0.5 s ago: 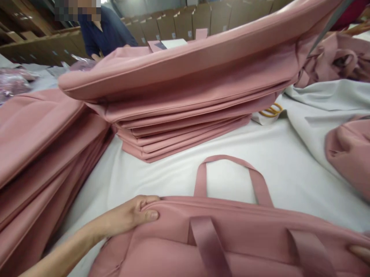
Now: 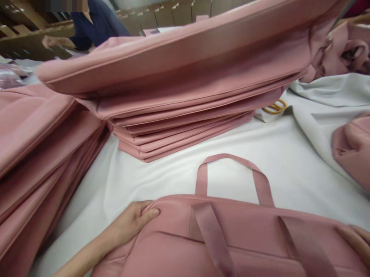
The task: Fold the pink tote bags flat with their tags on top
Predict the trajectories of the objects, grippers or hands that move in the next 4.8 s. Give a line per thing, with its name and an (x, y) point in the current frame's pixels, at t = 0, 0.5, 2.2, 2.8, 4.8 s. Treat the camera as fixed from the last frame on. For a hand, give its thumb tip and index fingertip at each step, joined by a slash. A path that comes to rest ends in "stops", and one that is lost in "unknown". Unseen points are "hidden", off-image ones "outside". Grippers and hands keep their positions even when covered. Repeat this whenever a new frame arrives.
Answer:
pink tote bag with tags: (231, 245) (239, 246) (243, 260) (235, 250) (151, 212)
left hand: (159, 211)/(153, 220) (192, 211)/(196, 185) (215, 219)/(204, 210) (208, 210)/(217, 192) (144, 234)/(135, 213)

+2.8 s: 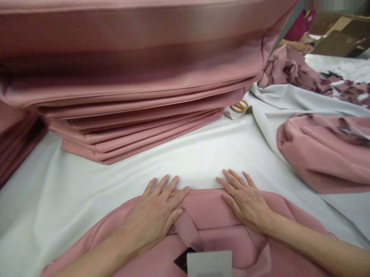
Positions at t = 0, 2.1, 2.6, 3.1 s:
pink tote bag with tags: (205, 242) (114, 223) outside outside
left hand: (180, 208)/(190, 188) (104, 252)/(91, 229) outside/(67, 248) outside/(55, 253)

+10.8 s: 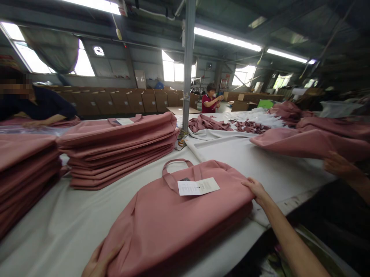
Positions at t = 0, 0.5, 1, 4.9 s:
pink tote bag with tags: (179, 212) (159, 240) (159, 240) (163, 226)
right hand: (242, 180)/(244, 178) (240, 212)/(240, 202) (182, 193)/(177, 186) (193, 171)/(193, 176)

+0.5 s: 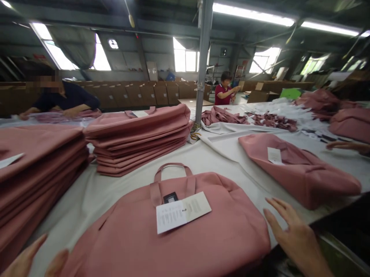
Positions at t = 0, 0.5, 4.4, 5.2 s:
pink tote bag with tags: (176, 231) (174, 229) (178, 216) (176, 225)
right hand: (264, 216)/(262, 204) (199, 188)/(193, 180) (209, 167)/(208, 171) (201, 172)/(206, 178)

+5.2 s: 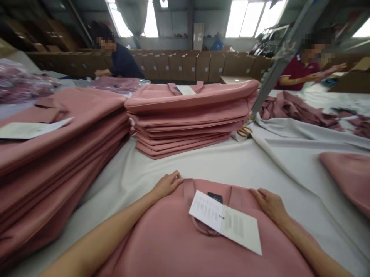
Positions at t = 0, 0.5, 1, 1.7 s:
pink tote bag with tags: (205, 239) (213, 238) (218, 262) (221, 269)
left hand: (183, 179)/(181, 182) (154, 235)/(156, 206) (154, 227)/(155, 205) outside

